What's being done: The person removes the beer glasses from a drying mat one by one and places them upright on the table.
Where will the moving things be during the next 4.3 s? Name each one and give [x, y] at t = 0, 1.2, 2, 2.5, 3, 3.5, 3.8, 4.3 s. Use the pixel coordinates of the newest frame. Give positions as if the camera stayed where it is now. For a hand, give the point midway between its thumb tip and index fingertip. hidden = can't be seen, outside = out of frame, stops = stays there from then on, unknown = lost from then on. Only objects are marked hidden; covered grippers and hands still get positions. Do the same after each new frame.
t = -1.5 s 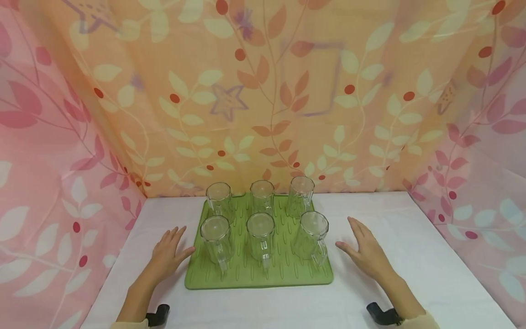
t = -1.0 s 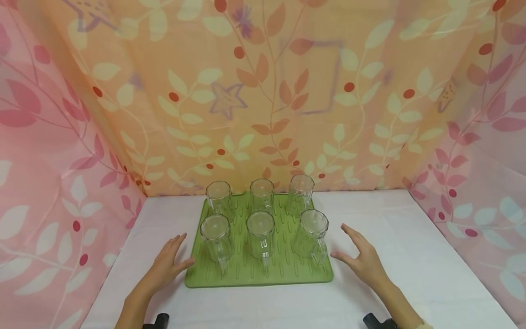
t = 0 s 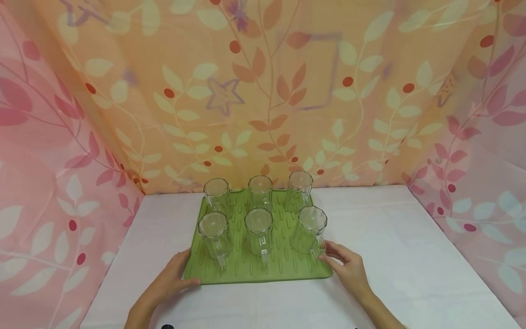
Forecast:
clear glass beer mug: [309, 230] [308, 230] [308, 229] [308, 230] [308, 231] [306, 227] [307, 220] [309, 210]
right hand: [322, 253] [318, 253] [318, 250] [322, 248] [327, 245] [327, 240] [328, 232] [332, 225]

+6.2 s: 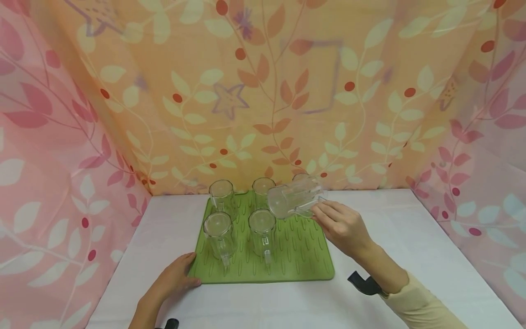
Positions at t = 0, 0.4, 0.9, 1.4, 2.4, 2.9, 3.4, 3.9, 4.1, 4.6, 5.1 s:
clear glass beer mug: [294, 197] [290, 198] [285, 199] [282, 200] [272, 204] [271, 205] [270, 205] [269, 201] [269, 200] [270, 201] [270, 206]
left hand: [195, 270] [183, 250] [201, 203] [232, 191] [263, 195] [265, 199] [264, 201] [260, 197] [258, 197] [260, 199] [259, 209]
right hand: [312, 214] [306, 214] [300, 216] [297, 218] [288, 219] [288, 220] [286, 219] [286, 216] [290, 212] [301, 205] [302, 207]

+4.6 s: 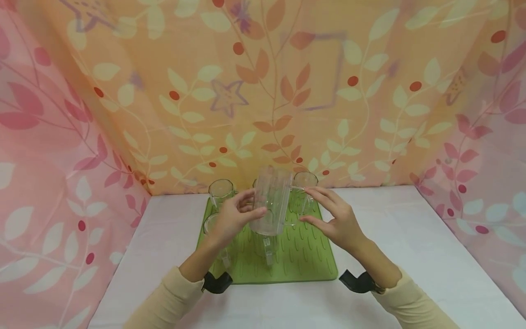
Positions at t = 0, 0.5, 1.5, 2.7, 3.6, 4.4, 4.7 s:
clear glass beer mug: [271, 201] [271, 207] [270, 218] [273, 219] [272, 218] [285, 204] [291, 195]
left hand: [260, 200] [260, 210] [260, 222] [262, 225] [262, 223] [258, 226] [245, 228]
right hand: [303, 206] [304, 208] [299, 218] [300, 217] [302, 215] [315, 206] [322, 199]

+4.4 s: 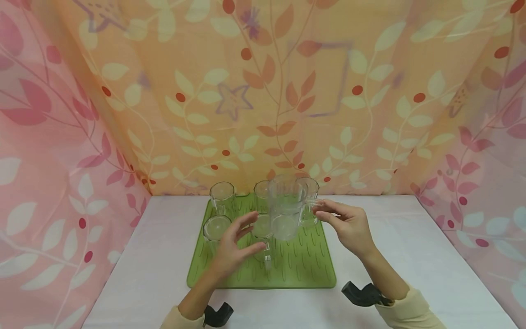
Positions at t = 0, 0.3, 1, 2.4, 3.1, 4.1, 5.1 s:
clear glass beer mug: [287, 208] [294, 200] [318, 178] [340, 175] [342, 182] [342, 191] [341, 191]
left hand: [259, 230] [246, 231] [206, 231] [194, 259] [198, 272] [195, 275] [194, 275]
right hand: [317, 211] [325, 204] [346, 187] [362, 186] [360, 193] [355, 200] [349, 204]

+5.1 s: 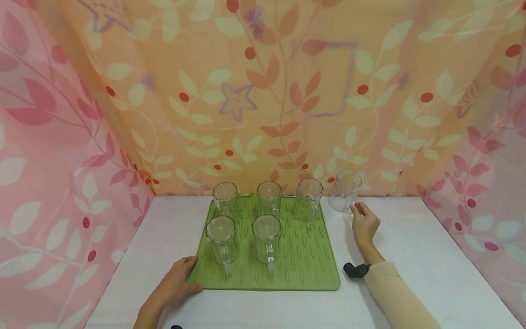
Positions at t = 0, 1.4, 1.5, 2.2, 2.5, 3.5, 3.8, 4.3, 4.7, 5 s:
right hand: [353, 205] [344, 218] [341, 219] [319, 229] [308, 236] [273, 261] [265, 264] [261, 265] [268, 263] [277, 259]

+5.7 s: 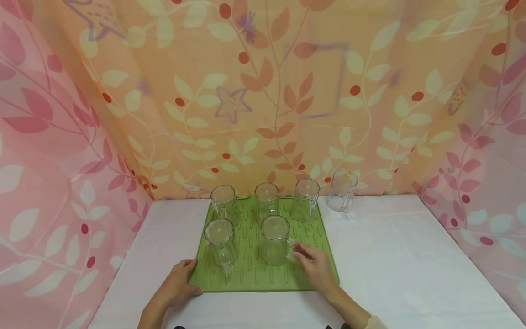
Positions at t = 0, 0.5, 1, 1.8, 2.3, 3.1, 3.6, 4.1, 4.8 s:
clear glass beer mug: [275, 240] [278, 241] [279, 240] [279, 241] [280, 240] [282, 240] [283, 238] [284, 227] [284, 223]
right hand: [292, 252] [296, 251] [297, 250] [298, 250] [300, 249] [303, 248] [305, 242] [307, 234] [308, 232]

